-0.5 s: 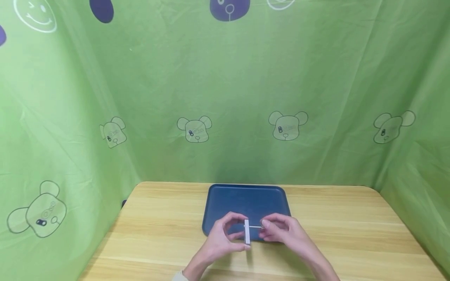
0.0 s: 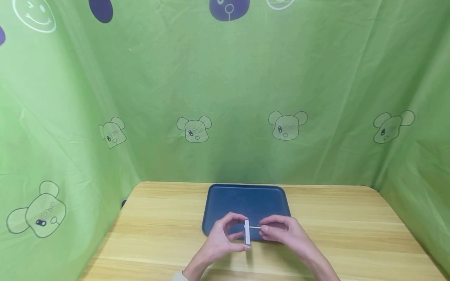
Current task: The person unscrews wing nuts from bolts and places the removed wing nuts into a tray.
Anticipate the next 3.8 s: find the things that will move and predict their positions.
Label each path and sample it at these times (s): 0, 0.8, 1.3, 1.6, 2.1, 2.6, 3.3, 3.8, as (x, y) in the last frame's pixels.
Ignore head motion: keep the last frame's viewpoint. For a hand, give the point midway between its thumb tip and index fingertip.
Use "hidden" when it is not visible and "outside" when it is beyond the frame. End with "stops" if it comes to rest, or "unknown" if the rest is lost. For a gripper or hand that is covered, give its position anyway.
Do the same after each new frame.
square metal plate with bolt: (247, 233) (247, 232) (247, 233) (247, 232) (248, 247) (251, 256) stops
small metal wing nut: (263, 228) (264, 226) (265, 226) (267, 223) (263, 220) (256, 216) (252, 210) hidden
left hand: (259, 232) (259, 232) (259, 232) (259, 232) (260, 245) (259, 253) stops
right hand: (272, 225) (271, 226) (272, 225) (274, 221) (272, 219) (267, 216) (264, 209) (264, 210)

